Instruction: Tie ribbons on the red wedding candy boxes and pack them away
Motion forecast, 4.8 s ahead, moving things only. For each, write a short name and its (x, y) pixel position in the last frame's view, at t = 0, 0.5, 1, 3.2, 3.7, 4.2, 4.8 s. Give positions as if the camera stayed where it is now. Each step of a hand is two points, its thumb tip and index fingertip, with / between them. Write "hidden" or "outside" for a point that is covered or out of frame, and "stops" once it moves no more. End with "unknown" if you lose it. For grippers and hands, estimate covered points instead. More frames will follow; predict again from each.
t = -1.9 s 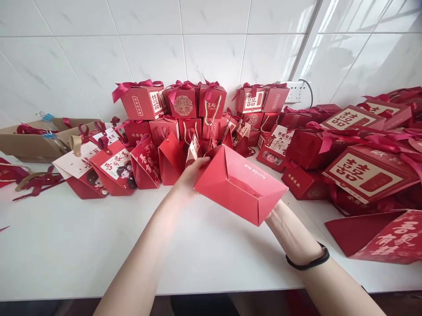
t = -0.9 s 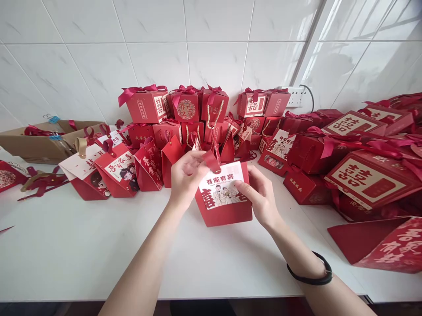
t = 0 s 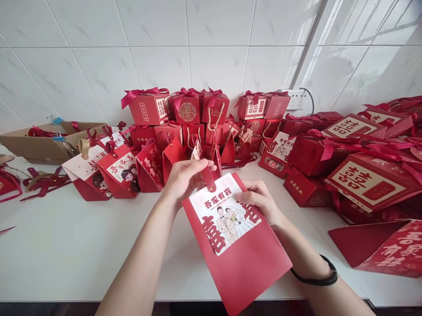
red candy box with bride and groom label: (234, 239) (299, 226) (251, 254) outside hidden hidden hidden
red and cream candy box with cartoon couple: (197, 151) (197, 151) (197, 151) (197, 151) (197, 151) (179, 160) (148, 163)
left hand: (207, 159)/(211, 164) (216, 166)/(227, 168) (220, 182)/(221, 190) unknown
right hand: (233, 197)/(226, 197) (239, 171)/(230, 187) (275, 191)/(257, 192) outside unknown

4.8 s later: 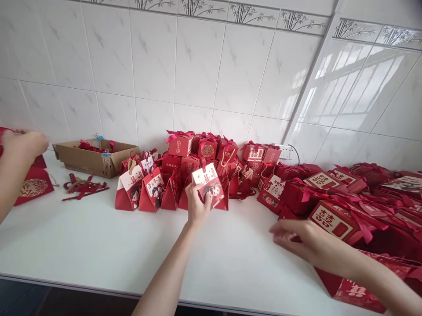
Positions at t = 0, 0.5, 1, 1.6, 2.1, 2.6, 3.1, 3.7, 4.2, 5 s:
red and cream candy box with cartoon couple: (208, 186) (235, 226) (241, 238) (242, 254) (252, 269) (254, 274) (228, 233) (247, 250) stops
left hand: (206, 193)/(203, 186) (232, 208)/(230, 208) (240, 208)/(234, 214) (237, 204)/(232, 211) (237, 207)/(240, 209) (240, 211)/(226, 214) (232, 200)/(222, 207) (231, 199)/(220, 203) (230, 194)/(227, 204) (234, 201)/(238, 206)
right hand: (277, 239)/(274, 239) (243, 201)/(244, 208) (251, 206)/(256, 217) (247, 212)/(255, 225) (246, 216)/(253, 228) (239, 227)/(230, 231) (232, 231)/(224, 216) (246, 227)/(245, 230) (247, 229)/(246, 235) (248, 229)/(248, 233)

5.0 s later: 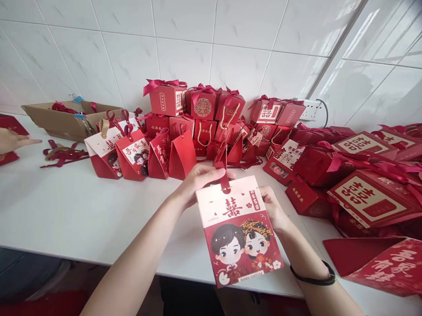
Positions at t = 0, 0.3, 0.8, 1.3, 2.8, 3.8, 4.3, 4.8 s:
red and cream candy box with cartoon couple: (237, 231) (220, 229) (224, 232) (225, 234) (225, 233) (234, 239) (242, 217) (249, 198)
left hand: (227, 170)/(233, 177) (232, 173)/(234, 181) (228, 167)/(231, 177) (228, 167)/(234, 176) (228, 168)/(233, 177) (228, 165)/(231, 173) (213, 152)/(225, 168) (222, 161)/(225, 169)
right hand: (243, 206)/(243, 210) (258, 185)/(236, 190) (249, 192)/(237, 191) (250, 194)/(239, 199) (251, 195)/(238, 195) (250, 187)/(241, 193) unknown

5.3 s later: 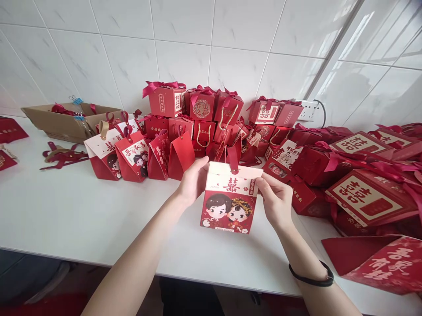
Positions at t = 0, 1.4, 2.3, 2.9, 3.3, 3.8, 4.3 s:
red and cream candy box with cartoon couple: (231, 198) (236, 234) (263, 258) (219, 226) (222, 233) (226, 235) (293, 245)
left hand: (210, 156)/(226, 166) (223, 168)/(226, 172) (233, 187)/(229, 185) (223, 168)/(230, 167) (220, 171)/(226, 165) (219, 173)/(225, 166) (220, 173)/(230, 167)
right hand: (257, 178)/(245, 174) (249, 188)/(245, 201) (229, 198)/(224, 202) (241, 191)/(234, 193) (246, 193)/(237, 193) (248, 191)/(238, 196) (243, 177)/(241, 187)

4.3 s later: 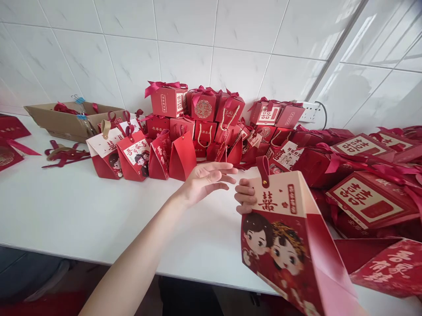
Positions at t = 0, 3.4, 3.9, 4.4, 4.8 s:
plain red candy box with window: (183, 156) (192, 154) (227, 186) (255, 226) (229, 201)
left hand: (222, 173)/(231, 167) (183, 154)/(179, 152) (213, 170)/(217, 170) (229, 178)/(224, 185) (227, 176)/(213, 183)
right hand: (244, 177)/(242, 188) (257, 252)/(262, 259) (245, 170)/(239, 174) (245, 197)/(235, 205) (254, 173)/(245, 172)

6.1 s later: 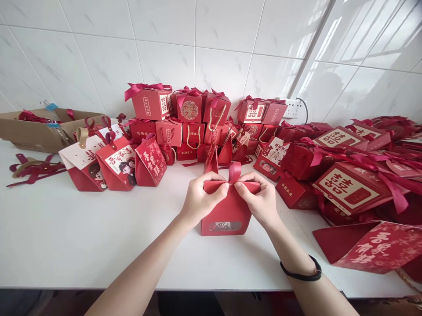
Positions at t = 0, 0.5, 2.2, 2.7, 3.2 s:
plain red candy box with window: (226, 208) (226, 208) (256, 200) (251, 195) (225, 195)
left hand: (229, 184)/(227, 187) (230, 184)/(225, 191) (210, 164)/(218, 171) (208, 165)/(216, 171) (205, 163)/(216, 170)

